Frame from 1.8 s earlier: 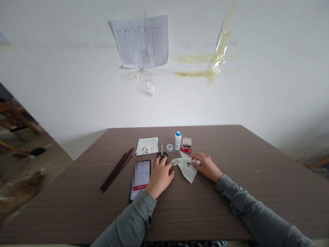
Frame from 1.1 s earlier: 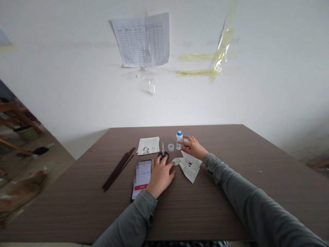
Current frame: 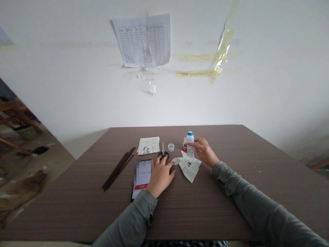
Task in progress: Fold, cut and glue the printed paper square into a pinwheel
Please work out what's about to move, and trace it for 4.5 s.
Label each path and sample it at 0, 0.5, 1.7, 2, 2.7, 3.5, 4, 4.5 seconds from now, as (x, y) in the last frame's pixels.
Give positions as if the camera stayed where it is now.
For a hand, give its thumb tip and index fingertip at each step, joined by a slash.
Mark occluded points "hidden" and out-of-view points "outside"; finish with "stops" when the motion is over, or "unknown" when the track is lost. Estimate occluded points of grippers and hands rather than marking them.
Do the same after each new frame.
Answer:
small glue bottle with blue top: (190, 144) (197, 151) (189, 155) (191, 154) (189, 155) (197, 150) (198, 152) hidden
left hand: (171, 171)/(174, 163) (175, 173)/(178, 165) (180, 177)/(181, 165) stops
right hand: (195, 148)/(184, 144) (199, 151)/(193, 145) (184, 159)/(189, 161) (185, 159)/(189, 161) (185, 160)/(190, 161) (189, 154)/(191, 152) (196, 153)/(193, 145) unknown

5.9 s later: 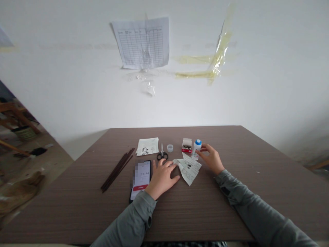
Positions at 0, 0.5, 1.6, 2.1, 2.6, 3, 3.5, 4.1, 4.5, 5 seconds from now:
small glue bottle with blue top: (196, 150) (195, 148) (178, 141) stops
right hand: (194, 149)/(198, 148) (193, 148)/(196, 146) (176, 143)/(178, 141) (176, 143)/(177, 141) (182, 148)/(183, 145) (189, 168)/(186, 167) (188, 178)/(186, 175) (188, 177)/(187, 175) (195, 173)/(185, 172) (189, 168)/(187, 171)

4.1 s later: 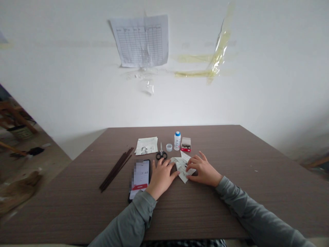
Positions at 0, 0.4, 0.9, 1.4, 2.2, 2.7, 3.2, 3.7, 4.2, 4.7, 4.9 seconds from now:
left hand: (176, 172)/(177, 164) (176, 172)/(176, 164) (178, 176)/(176, 164) (178, 176)/(177, 163) (179, 176)/(182, 164) stops
right hand: (187, 176)/(186, 174) (194, 172)/(184, 171) (188, 167)/(186, 170) (188, 164)/(186, 167) (189, 168)/(186, 170) (188, 168)/(186, 170) (188, 168)/(184, 169) (188, 166)/(183, 167) stops

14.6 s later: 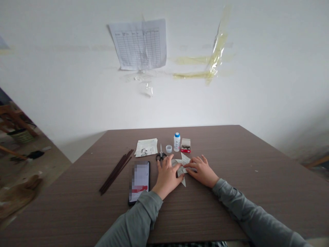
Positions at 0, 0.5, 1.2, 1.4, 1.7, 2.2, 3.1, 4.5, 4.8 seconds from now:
left hand: (180, 175)/(182, 167) (180, 176)/(182, 170) (179, 176)/(183, 169) (179, 176)/(182, 168) (179, 176)/(182, 168) (179, 176)/(181, 167) (178, 173)/(182, 166) (176, 174)/(174, 164) (176, 175)/(173, 165)
right hand: (186, 169)/(182, 169) (187, 170)/(182, 170) (188, 168)/(183, 168) (187, 170)/(183, 169) (187, 169)/(182, 169) (187, 170)/(181, 168) (186, 170)/(182, 168) (187, 153)/(181, 150) (181, 149)/(175, 146)

